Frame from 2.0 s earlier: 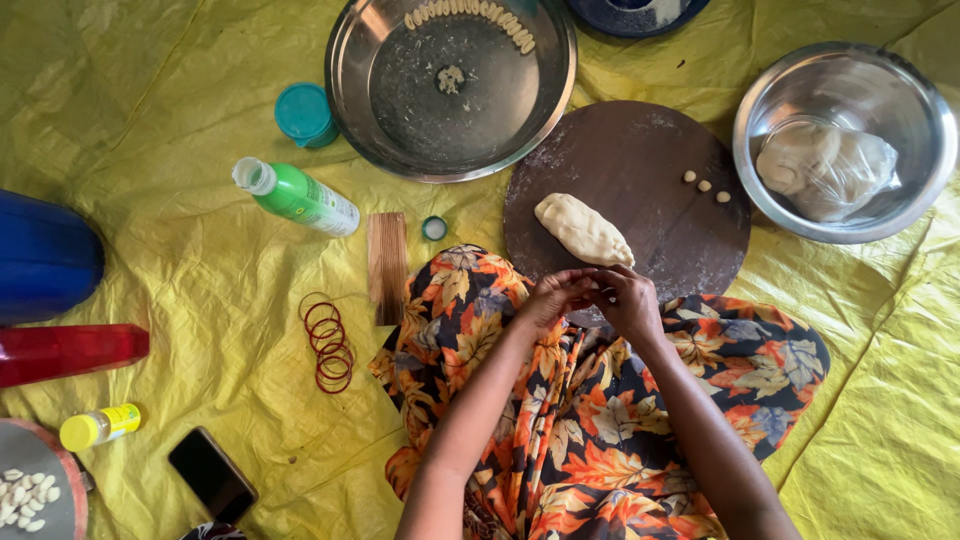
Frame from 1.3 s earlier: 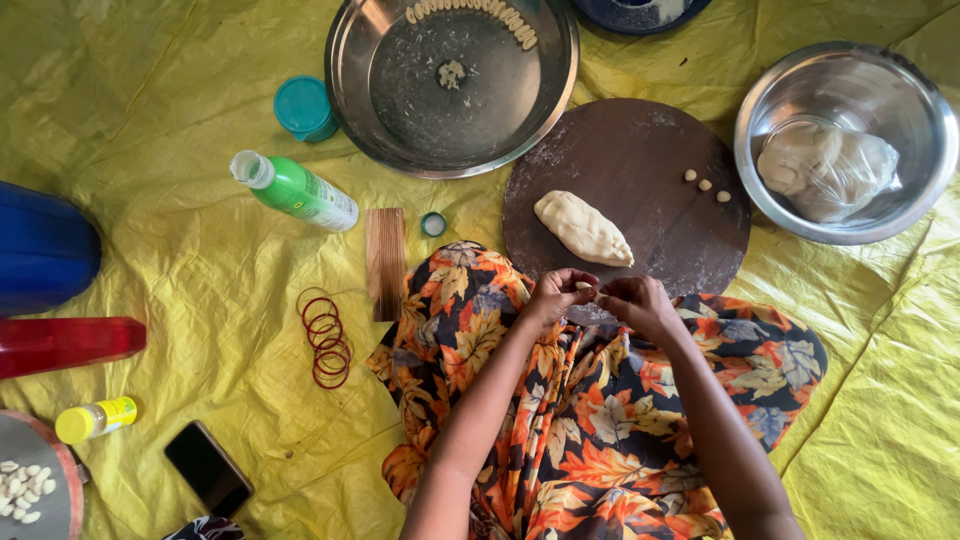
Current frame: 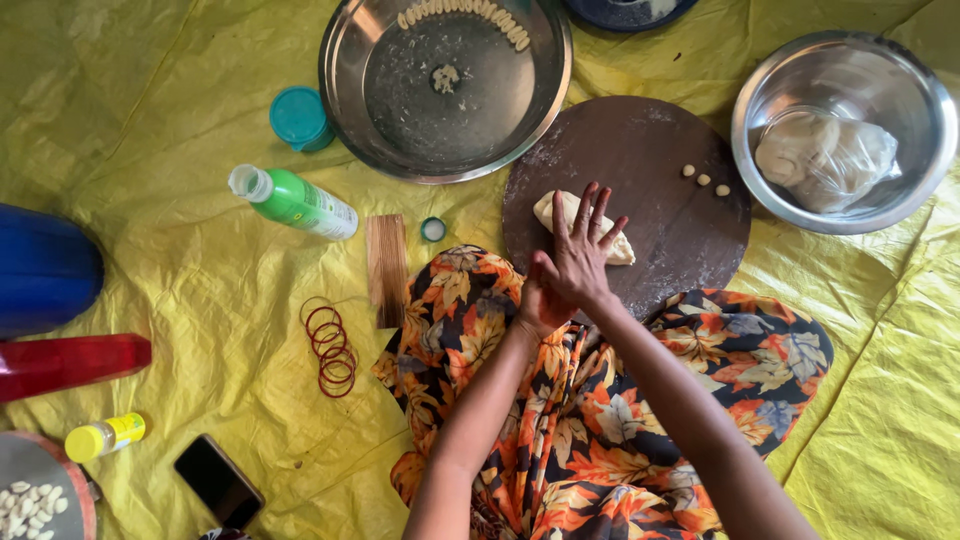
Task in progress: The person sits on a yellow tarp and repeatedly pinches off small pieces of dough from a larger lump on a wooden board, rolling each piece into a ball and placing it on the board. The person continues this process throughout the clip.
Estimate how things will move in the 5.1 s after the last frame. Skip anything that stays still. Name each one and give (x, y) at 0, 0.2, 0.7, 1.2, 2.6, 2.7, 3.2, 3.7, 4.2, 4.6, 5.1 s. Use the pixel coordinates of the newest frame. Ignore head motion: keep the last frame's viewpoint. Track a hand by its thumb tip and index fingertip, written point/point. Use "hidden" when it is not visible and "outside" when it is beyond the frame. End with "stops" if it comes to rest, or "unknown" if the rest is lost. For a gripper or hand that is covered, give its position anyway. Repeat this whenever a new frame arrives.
small dough ball: hidden hidden hidden hidden (598, 266) (595, 275) (590, 271) (586, 268) (582, 266) (574, 270) (562, 277)
left hand: (527, 247)/(560, 248) (494, 249)/(568, 231) (539, 246)/(579, 240) (535, 248)/(573, 229) (569, 260)/(588, 257) (572, 265)/(585, 265) (582, 283)/(584, 279) (587, 290)/(587, 285) (570, 265)/(575, 263) (563, 260)/(580, 259) (528, 241)/(587, 246)
right hand: (529, 254)/(561, 192) (541, 303)/(558, 231) (524, 252)/(552, 189) (513, 309)/(542, 250) (604, 272)/(603, 259) (602, 277)/(602, 262) (595, 291)/(592, 275) (599, 291)/(605, 282) (648, 272)/(630, 225) (579, 263)/(591, 234) (549, 277)/(592, 226)

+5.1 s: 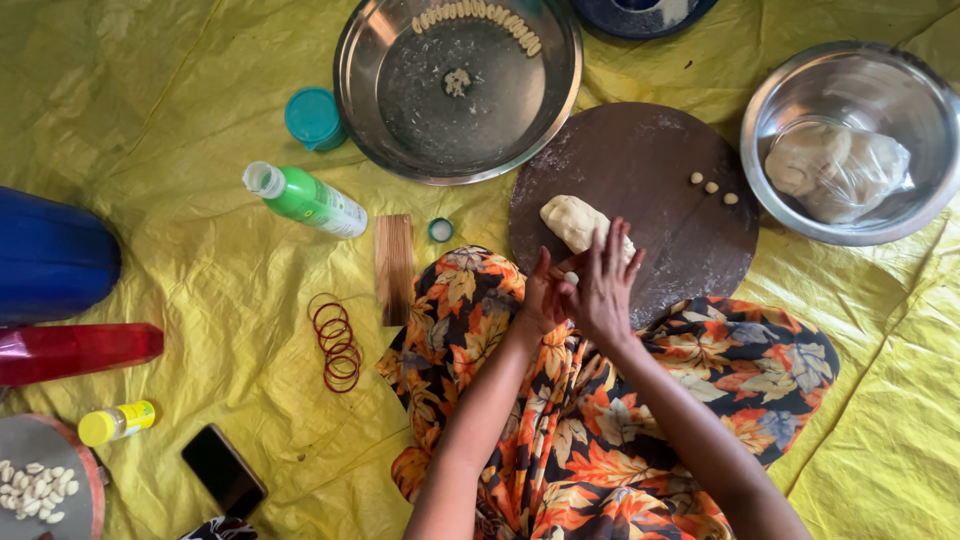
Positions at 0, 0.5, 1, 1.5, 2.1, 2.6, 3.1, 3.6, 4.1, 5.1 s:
small dough ball: (571, 279) (570, 280) (568, 280) (566, 281) (588, 279) (604, 277) hidden hidden hidden hidden
left hand: (538, 243)/(598, 249) (541, 274)/(602, 242) (532, 270)/(598, 236) (533, 243)/(582, 229) (540, 244)/(588, 230) (593, 278)/(599, 274) (592, 277)/(597, 274) (597, 288)/(598, 283) (588, 275)/(593, 272) (567, 254)/(602, 247)
right hand: (558, 279)/(602, 229) (545, 283)/(578, 224) (523, 290)/(530, 245) (594, 284)/(613, 238) (576, 286)/(568, 275) (612, 281)/(611, 267) (608, 285)/(606, 272) (607, 289)/(605, 278) (650, 258)/(657, 234) (558, 255)/(582, 219)

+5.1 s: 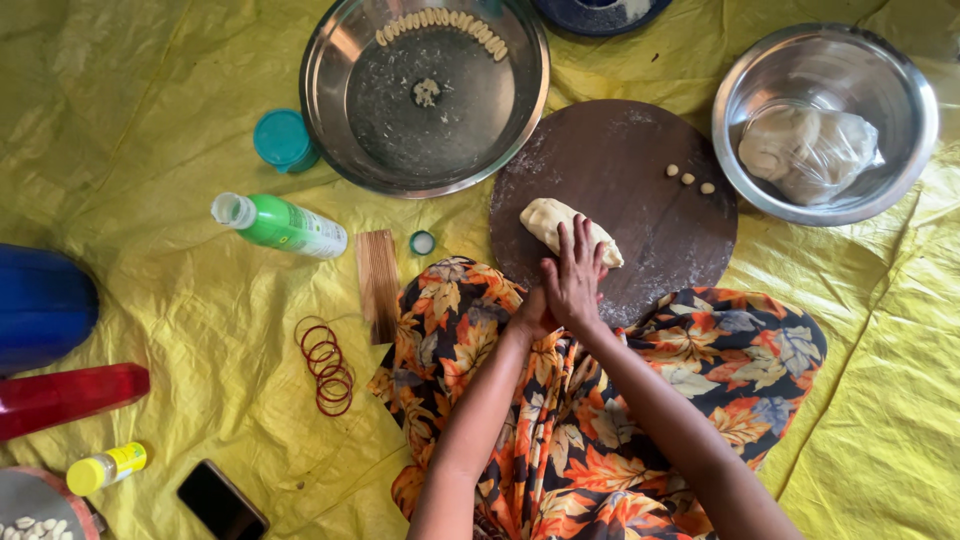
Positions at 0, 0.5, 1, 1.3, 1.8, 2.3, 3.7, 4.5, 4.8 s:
left hand: (550, 258)/(585, 248) (476, 258)/(524, 220) (483, 252)/(535, 220) (500, 247)/(545, 222) (542, 255)/(567, 228) (584, 263)/(585, 239) (526, 255)/(570, 242) (527, 258)/(579, 237) (498, 255)/(565, 233)
right hand: (541, 260)/(563, 222) (559, 299)/(542, 297) (665, 221)/(658, 216) (600, 250)/(604, 240) (655, 244)/(648, 236) (600, 248)/(606, 237) (554, 290)/(554, 273) (527, 292)/(529, 227) (491, 384)/(478, 304)

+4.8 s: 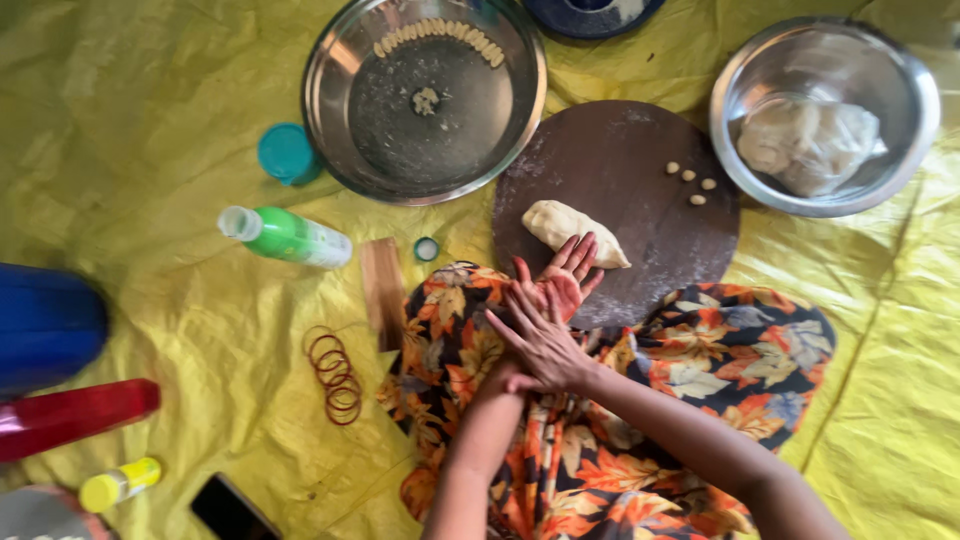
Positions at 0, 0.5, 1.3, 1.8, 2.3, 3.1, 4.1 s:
left hand: (507, 257)/(574, 232) (504, 257)/(582, 237) (536, 250)/(592, 237) (555, 256)/(603, 248) (584, 267)/(600, 272) (605, 292)/(608, 286) (576, 266)/(601, 258)
right hand: (507, 387)/(489, 307) (551, 328)/(548, 270) (625, 275)/(622, 263) (592, 279)/(598, 270) (615, 281)/(613, 267) (614, 293)/(623, 289) (590, 255)/(606, 224)

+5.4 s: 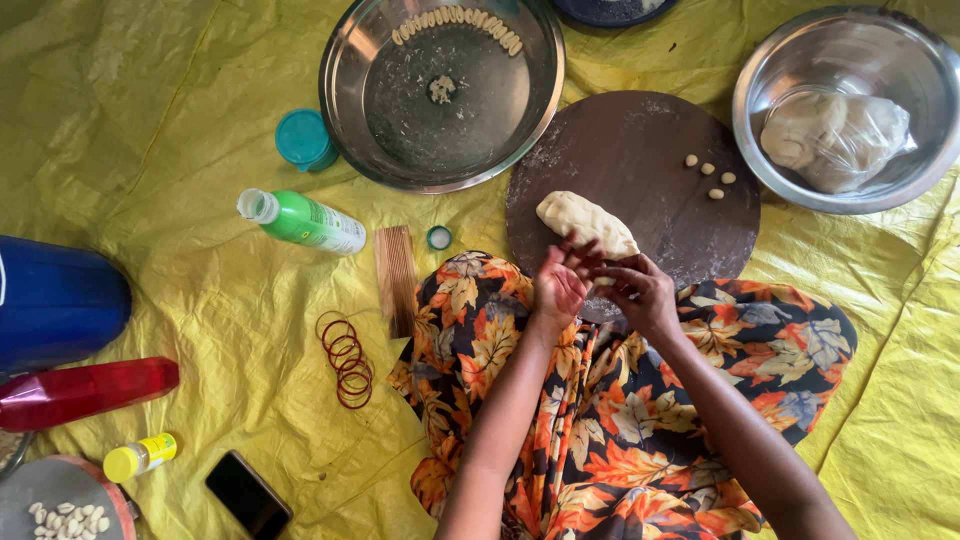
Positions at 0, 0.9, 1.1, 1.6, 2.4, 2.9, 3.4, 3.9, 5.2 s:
small dough ball: (603, 280) hidden hidden hidden hidden hidden hidden (683, 195) (683, 195)
left hand: (553, 246)/(579, 232) (611, 282)/(613, 273) (612, 285)/(615, 276) (616, 292)/(616, 284) (553, 253)/(608, 259) (550, 246)/(613, 237) (496, 249)/(545, 213) (505, 248)/(556, 213) (588, 289)/(608, 239)
right hand: (600, 292)/(598, 273) (623, 285)/(618, 271) (622, 290)/(616, 271) (631, 297)/(632, 294) (575, 287)/(596, 246) (544, 281)/(569, 226) (618, 264)/(623, 259) (620, 240)/(619, 223) (623, 263)/(627, 255)

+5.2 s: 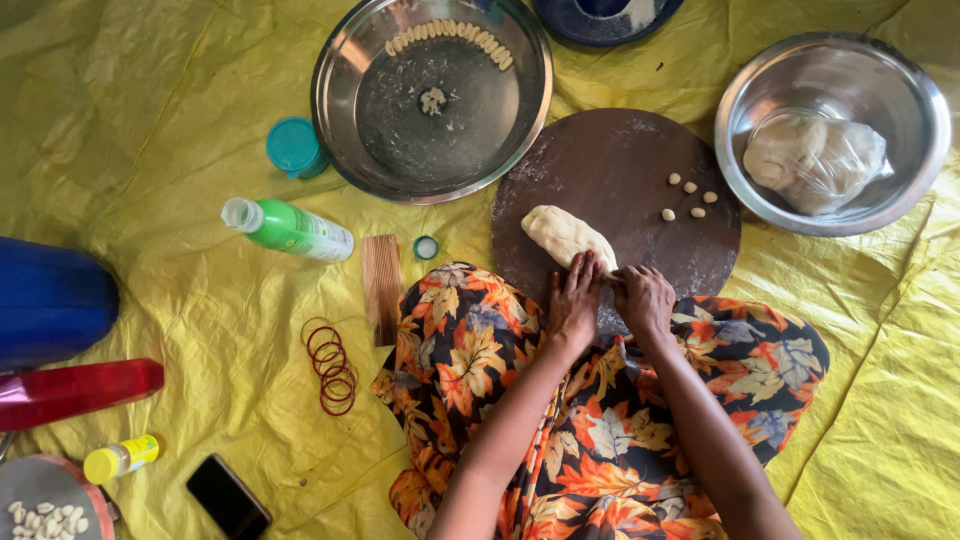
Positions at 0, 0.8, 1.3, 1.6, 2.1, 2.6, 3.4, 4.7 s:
left hand: (578, 304)/(598, 256) (602, 305)/(605, 291) (589, 296)/(591, 290) (590, 296)/(595, 287) (583, 288)/(582, 286) (595, 302)/(595, 293) (591, 296)/(597, 300) (561, 271)/(595, 283)
right hand: (613, 280)/(617, 272) (609, 302)/(608, 291) (600, 303)/(603, 281) (600, 289)/(602, 279) (588, 311)/(588, 284) (606, 300)/(602, 290) (588, 318)/(587, 280) (617, 287)/(614, 283)

